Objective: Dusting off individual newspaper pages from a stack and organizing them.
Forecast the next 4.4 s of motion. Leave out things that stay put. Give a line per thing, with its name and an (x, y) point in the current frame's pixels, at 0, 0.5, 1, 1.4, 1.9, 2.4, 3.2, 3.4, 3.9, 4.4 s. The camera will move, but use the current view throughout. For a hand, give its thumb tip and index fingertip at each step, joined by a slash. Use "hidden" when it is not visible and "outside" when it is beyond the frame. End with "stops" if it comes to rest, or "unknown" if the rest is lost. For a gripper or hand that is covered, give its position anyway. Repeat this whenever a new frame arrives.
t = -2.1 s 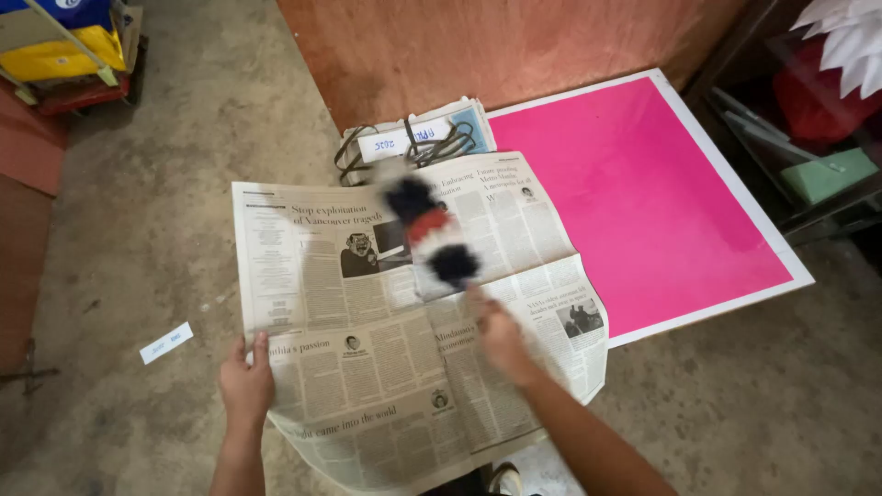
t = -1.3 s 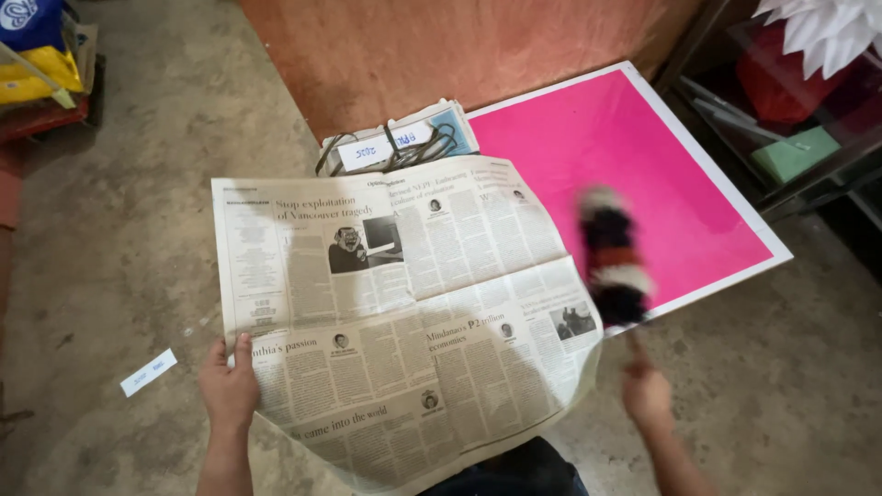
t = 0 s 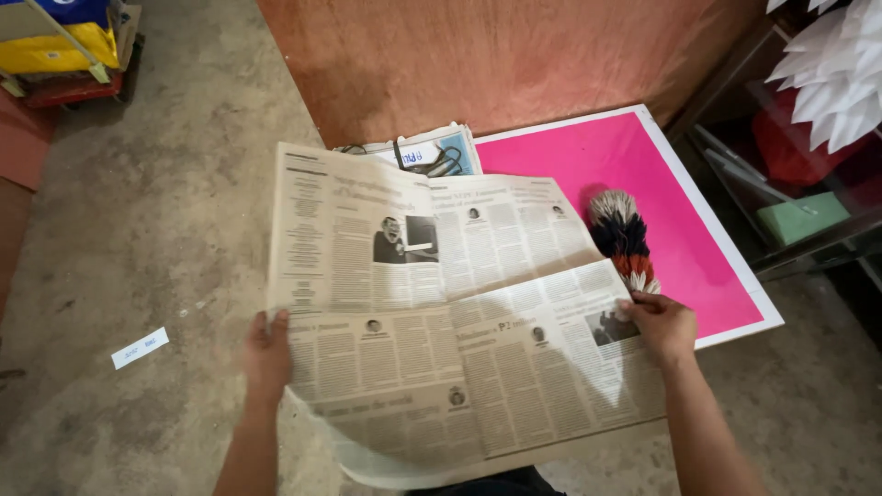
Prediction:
striped duster with wooden handle: (631, 266) (631, 266) (631, 266) (631, 266) (631, 266) (631, 266) (646, 275) (666, 259) (548, 220) (321, 210)
open newspaper: (449, 310) (460, 302) (446, 298) (446, 295) (498, 287) (472, 292) (474, 297) (473, 298) (483, 304) (480, 298)
left hand: (295, 306)/(272, 311) (367, 307)/(329, 289) (626, 280)/(594, 292) (601, 300)/(590, 277) (476, 275)/(472, 231) (306, 341)/(304, 343) (319, 349)/(323, 350) (319, 350)/(323, 353) (351, 337)/(336, 344) (380, 322)/(367, 335)
right hand: (615, 311)/(632, 299) (621, 303)/(631, 295) (601, 311)/(604, 298) (608, 308)/(604, 301) (642, 300)/(652, 288) (637, 305)/(648, 292) (646, 344)/(648, 343) (694, 324)/(707, 320) (527, 303)/(543, 299) (347, 326)/(381, 286)

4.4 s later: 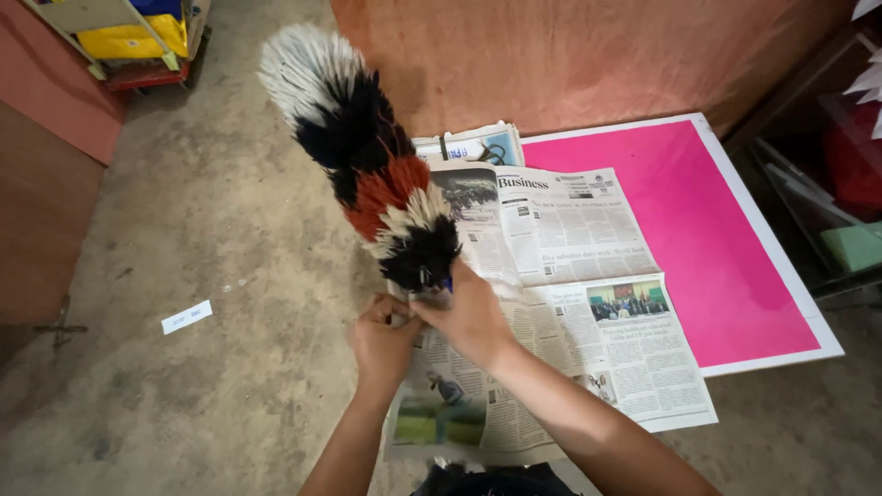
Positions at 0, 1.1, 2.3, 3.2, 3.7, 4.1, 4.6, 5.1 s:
striped duster with wooden handle: (387, 194) (763, 145) (426, 236) (532, 211) (696, 252) (429, 303) (537, 314) (673, 337)
left hand: (422, 310)/(408, 321) (368, 308)/(364, 319) (379, 299)/(375, 302) (378, 294)/(372, 297) (376, 294)/(371, 297) (370, 300)/(366, 303) stops
right hand: (394, 309)/(428, 275) (725, 267)/(742, 257) (481, 315)/(463, 296) (560, 314)/(552, 306) (674, 344)/(683, 322) (487, 417)/(473, 373) (573, 429)/(565, 400) (679, 440)/(670, 429)

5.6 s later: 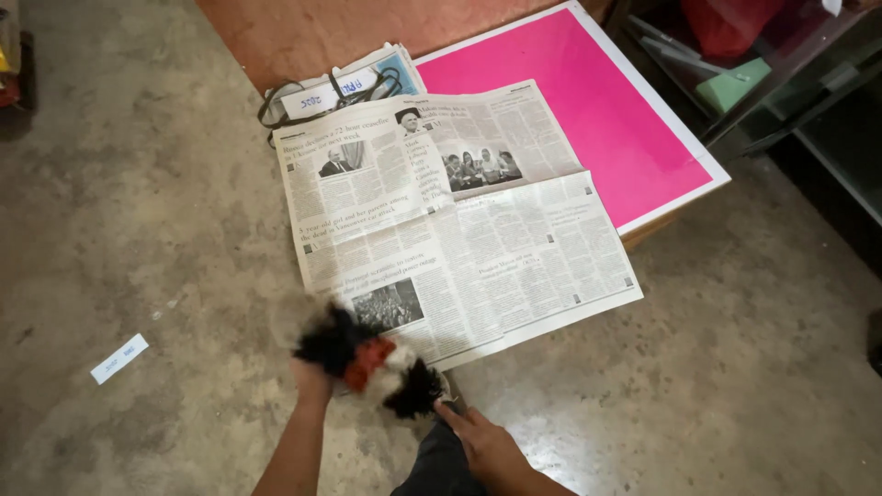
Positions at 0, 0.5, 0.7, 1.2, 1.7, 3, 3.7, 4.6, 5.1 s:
striped duster with wooden handle: (368, 362) (559, 296) (663, 282) (409, 288) (607, 220) (625, 128) (640, 134) stops
open newspaper: (452, 218) (454, 219) (454, 215) (456, 219) (452, 217) (456, 222) (456, 221) (469, 198) (479, 202)
left hand: (322, 335)/(324, 334) (322, 322)/(321, 329) (319, 322)/(320, 329) (326, 294)/(328, 301) (321, 298)/(326, 311) (312, 279)/(317, 290) (319, 276)/(322, 287) (597, 190)/(595, 190) (379, 234)/(383, 229)
right hand: (458, 438)/(440, 404) (610, 402)/(601, 368) (664, 386)/(666, 361) (486, 352)/(471, 332) (621, 320)/(622, 290) (637, 218)/(638, 189) (612, 266)/(625, 256) (606, 230)/(610, 225) (616, 256)/(637, 258)

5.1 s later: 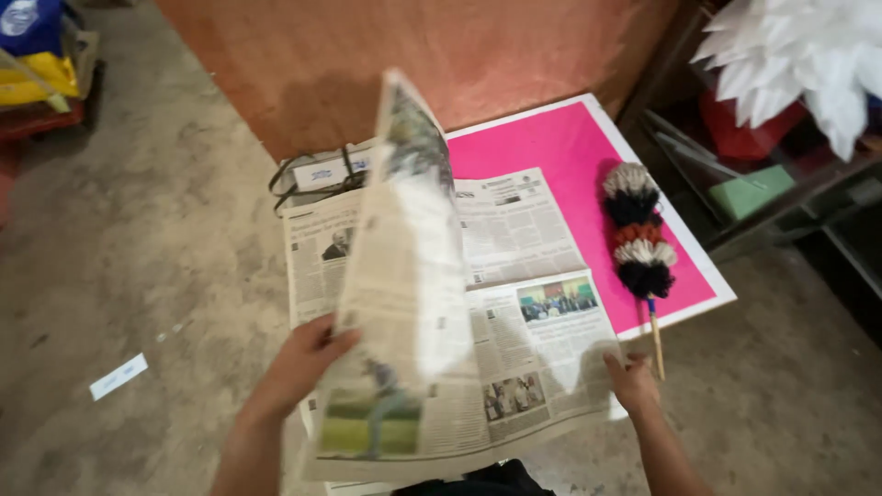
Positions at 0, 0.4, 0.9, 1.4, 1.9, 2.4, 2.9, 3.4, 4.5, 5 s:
striped duster with wooden handle: (639, 236) (639, 236) (639, 236) (639, 236) (640, 241) (370, 242) (456, 217) (498, 230) (477, 304) (559, 294)
left hand: (351, 339)/(358, 329) (312, 387)/(310, 399) (312, 303)/(301, 321) (310, 313)/(304, 325) (311, 325)/(306, 328) (308, 327)/(303, 325) (311, 325)/(304, 323) (309, 325)/(302, 327) (304, 341)/(300, 337) (305, 378)/(309, 376)
right hand: (608, 358)/(632, 359) (623, 357)/(631, 353) (594, 278)/(608, 304) (590, 267)/(600, 271) (641, 358)/(644, 366) (464, 333)/(455, 331) (511, 319)/(500, 291) (535, 329)/(531, 307) (536, 429)/(537, 402) (583, 454)/(584, 422)

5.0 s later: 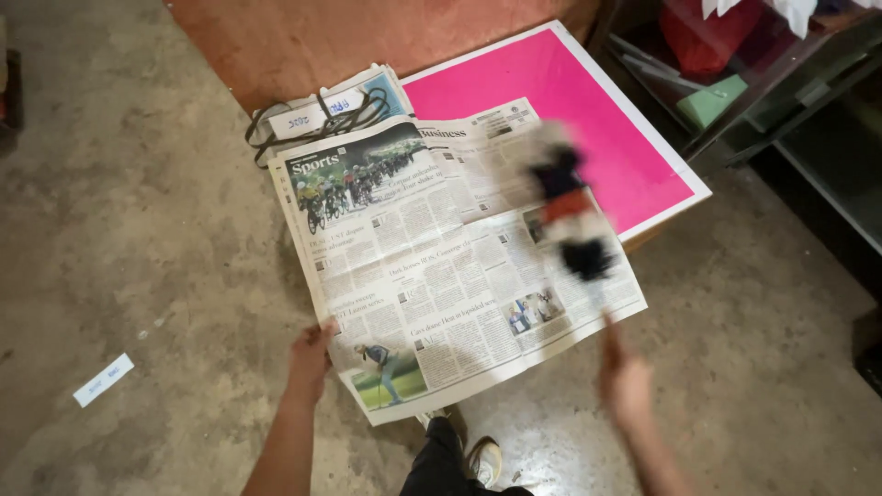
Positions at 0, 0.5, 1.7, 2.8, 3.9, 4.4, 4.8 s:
striped duster with wooden handle: (566, 208) (468, 307) (650, 256) (601, 181) (563, 145) (619, 125) (627, 132)
left hand: (328, 327)/(330, 327) (341, 347)/(337, 347) (340, 344)/(339, 345) (324, 304)/(322, 313) (317, 286)/(313, 295) (318, 284)/(313, 292) (321, 276)/(316, 284)
right hand: (609, 344)/(605, 318) (553, 415)/(546, 393) (656, 388)/(660, 360) (611, 302)/(615, 281) (606, 241)/(605, 223) (646, 226)/(652, 204) (621, 269)/(630, 252)

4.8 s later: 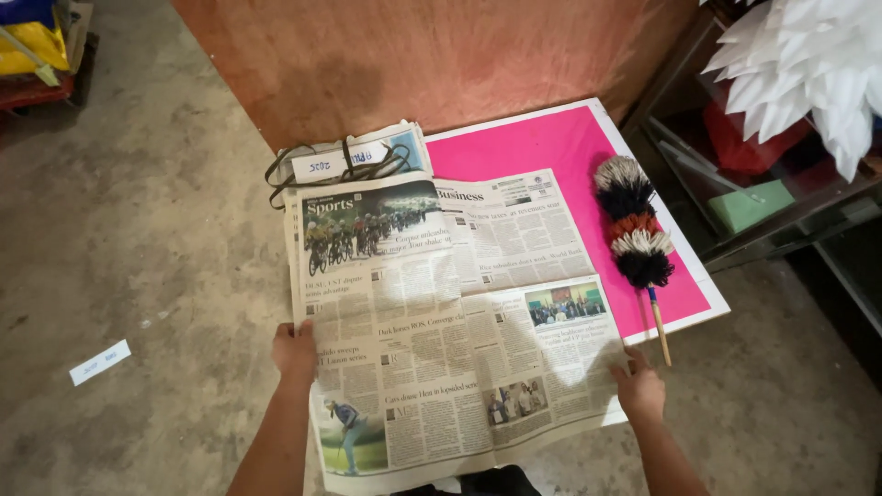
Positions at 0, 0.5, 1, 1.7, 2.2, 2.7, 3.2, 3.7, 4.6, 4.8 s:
open newspaper: (460, 306) (470, 307) (455, 309) (453, 312) (455, 313) (456, 316) (455, 313) (496, 305) (470, 313) (468, 313)
left hand: (307, 322)/(302, 328) (493, 320)/(494, 316) (605, 331)/(598, 335) (564, 352)/(549, 326) (561, 344)/(558, 335) (562, 352)/(545, 339) (566, 338)/(542, 338) (385, 341)/(373, 337) (323, 369)/(310, 371) (325, 325)/(314, 338)
right hand: (615, 368)/(629, 351) (637, 352)/(639, 333) (618, 366)/(620, 351) (591, 344)/(592, 343) (575, 332)/(576, 332) (569, 328)/(571, 326) (580, 319)/(598, 297) (639, 323)/(639, 305) (643, 302)/(663, 299) (652, 316)/(657, 326)

